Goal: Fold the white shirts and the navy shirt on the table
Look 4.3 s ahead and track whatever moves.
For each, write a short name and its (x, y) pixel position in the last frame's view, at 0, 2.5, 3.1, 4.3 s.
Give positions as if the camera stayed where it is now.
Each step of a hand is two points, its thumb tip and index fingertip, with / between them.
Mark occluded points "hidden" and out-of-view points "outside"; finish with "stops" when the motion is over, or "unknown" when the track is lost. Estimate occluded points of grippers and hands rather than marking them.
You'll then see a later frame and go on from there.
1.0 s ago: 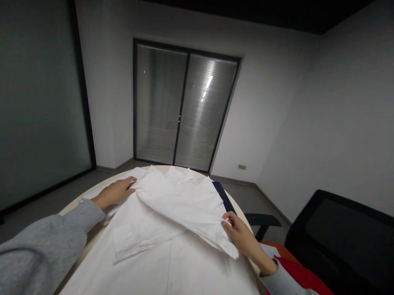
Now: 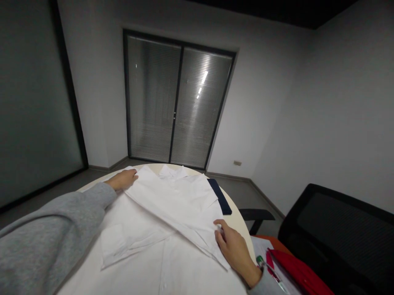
white button-up shirt: (166, 228) (177, 213) (178, 214) (179, 217)
right hand: (218, 231)/(215, 225) (187, 173)/(188, 174) (176, 179)/(178, 174) (180, 177)/(184, 173)

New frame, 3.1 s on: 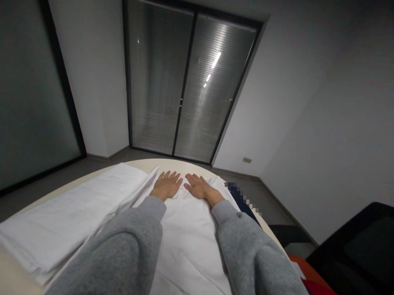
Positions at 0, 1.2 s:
right hand: (184, 184)/(186, 176) (190, 181)/(194, 174)

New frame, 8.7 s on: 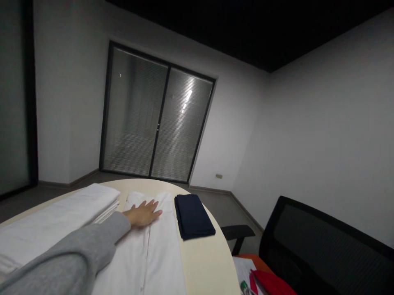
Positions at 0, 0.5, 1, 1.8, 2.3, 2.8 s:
white button-up shirt: (148, 250) (148, 250) (156, 236) (152, 242) (147, 260) (146, 269)
left hand: (161, 212)/(159, 204) (158, 215)/(157, 206) (155, 212)/(155, 204) (138, 195)/(150, 186) (125, 227)/(136, 222) (120, 242)/(132, 237)

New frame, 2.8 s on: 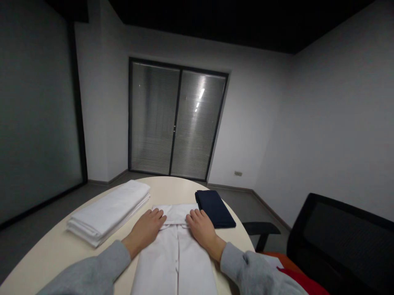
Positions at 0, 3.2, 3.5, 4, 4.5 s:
white button-up shirt: (176, 250) (176, 277) (174, 278) (175, 275) (178, 264)
right hand: (191, 222)/(188, 222) (208, 262)/(201, 277) (202, 256)/(199, 248) (207, 251)/(203, 248) (210, 253)/(205, 248)

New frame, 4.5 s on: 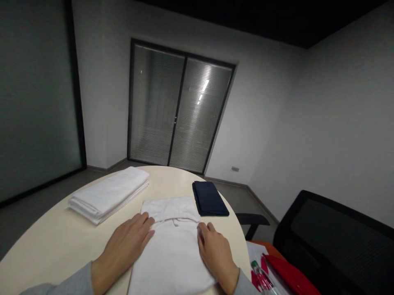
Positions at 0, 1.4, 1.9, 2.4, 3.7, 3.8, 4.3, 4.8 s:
white button-up shirt: (173, 244) (171, 249) (163, 259) (159, 261) (162, 283) (162, 283) (160, 281) (172, 258)
right hand: (204, 236)/(200, 231) (186, 260)/(182, 252) (199, 277)/(173, 255) (187, 283)/(166, 261) (167, 259)/(170, 235) (168, 260)/(170, 236) (172, 265)/(175, 250) (194, 263)/(190, 261)

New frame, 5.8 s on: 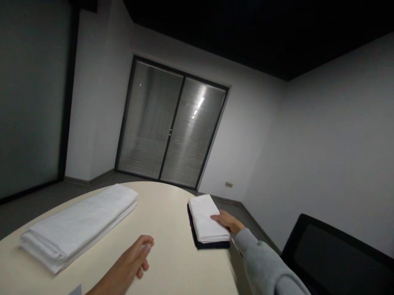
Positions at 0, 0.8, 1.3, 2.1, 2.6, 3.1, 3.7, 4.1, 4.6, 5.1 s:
folded white shirt: (83, 220) (83, 220) (90, 215) (87, 195) (144, 245) (153, 266) (151, 261) (148, 260) stops
left hand: (150, 242)/(154, 246) (117, 228)/(121, 209) (99, 220)/(99, 219) (88, 190)/(90, 190) (140, 209)/(133, 209) (141, 270)/(155, 247) (160, 238)/(163, 229) (157, 246)/(161, 245) (149, 237)/(151, 235) (153, 232)/(160, 219)
right hand: (210, 215)/(210, 217) (184, 230)/(186, 214) (179, 245)/(174, 232) (180, 250)/(173, 237) (190, 241)/(187, 228) unknown

